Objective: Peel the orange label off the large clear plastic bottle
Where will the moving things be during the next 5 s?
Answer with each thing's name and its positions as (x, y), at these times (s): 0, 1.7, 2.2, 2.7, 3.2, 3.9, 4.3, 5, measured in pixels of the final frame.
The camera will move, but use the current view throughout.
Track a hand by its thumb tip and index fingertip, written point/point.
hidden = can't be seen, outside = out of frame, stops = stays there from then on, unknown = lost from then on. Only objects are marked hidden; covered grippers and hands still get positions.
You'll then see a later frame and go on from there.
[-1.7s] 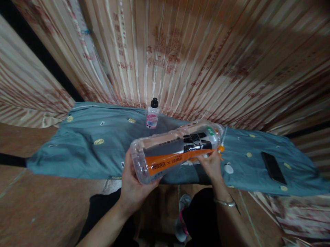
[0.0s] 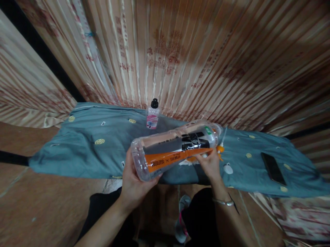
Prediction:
left hand: (164, 170)/(144, 143) (168, 177)/(146, 150) (168, 179)/(142, 147) (165, 178)/(141, 146) (166, 179)/(149, 157) (166, 179)/(147, 156) (165, 178)/(148, 154) (164, 176)/(148, 153)

